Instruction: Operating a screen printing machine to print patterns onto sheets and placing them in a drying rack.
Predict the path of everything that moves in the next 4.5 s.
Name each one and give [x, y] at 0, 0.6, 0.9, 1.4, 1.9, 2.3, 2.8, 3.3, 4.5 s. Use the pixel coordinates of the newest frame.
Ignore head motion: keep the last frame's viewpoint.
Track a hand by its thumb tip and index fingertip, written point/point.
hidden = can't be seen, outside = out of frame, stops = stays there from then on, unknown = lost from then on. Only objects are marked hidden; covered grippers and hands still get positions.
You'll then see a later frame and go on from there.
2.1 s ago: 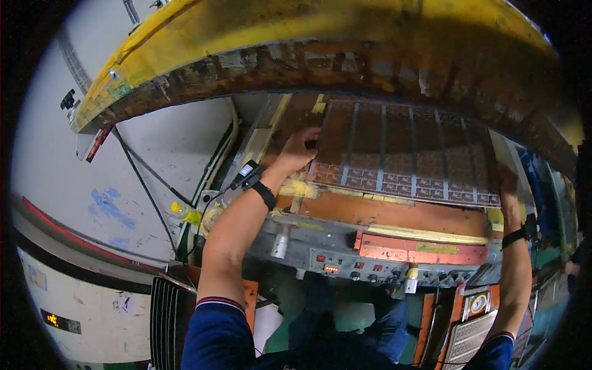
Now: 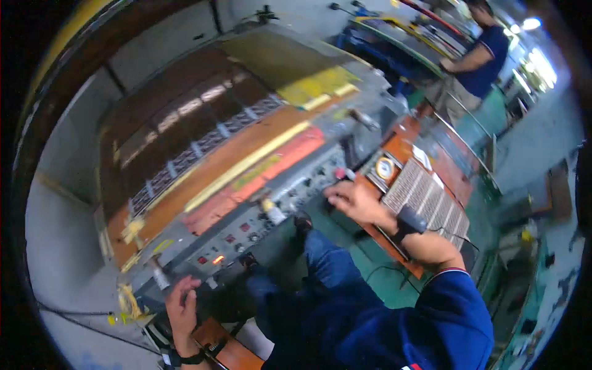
copper patterned circuit sheet: [427, 203] [427, 203] [439, 209] [444, 220] [413, 236] [352, 237] [316, 266] [302, 258] [282, 259]
left hand: [193, 293]/[190, 278] [250, 291]/[252, 276] [253, 287]/[253, 273] [317, 265]/[316, 257] [353, 243]/[355, 231] [275, 275]/[273, 258] [186, 314]/[193, 307] [175, 324]/[178, 314] [186, 325]/[192, 315]
right hand: [335, 201]/[330, 191] [390, 213]/[386, 201] [387, 211]/[383, 201] [388, 246]/[381, 234] [415, 242]/[422, 228] [427, 221]/[413, 220] [395, 216]/[381, 207] [378, 231]/[375, 211] [381, 219]/[373, 213]

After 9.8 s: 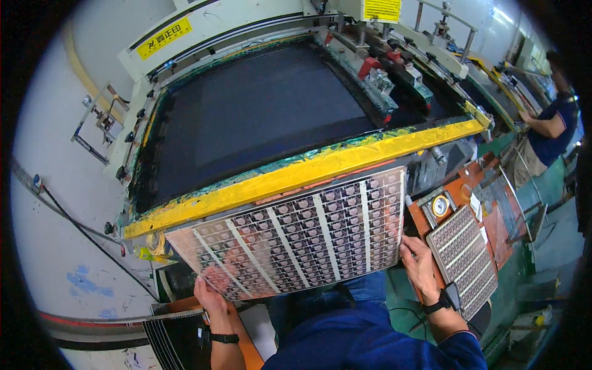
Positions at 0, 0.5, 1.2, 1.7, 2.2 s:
copper patterned circuit sheet: [298, 238] [298, 239] [297, 246] [331, 210] [482, 124]
left hand: [199, 276]/[208, 271] [197, 277]/[208, 271] [202, 280]/[211, 275] [215, 240]/[225, 238] [182, 164]/[185, 162]
right hand: [404, 247]/[400, 236] [404, 249]/[400, 239] [399, 253]/[397, 245] [467, 227]/[466, 216] [539, 189]/[542, 181]

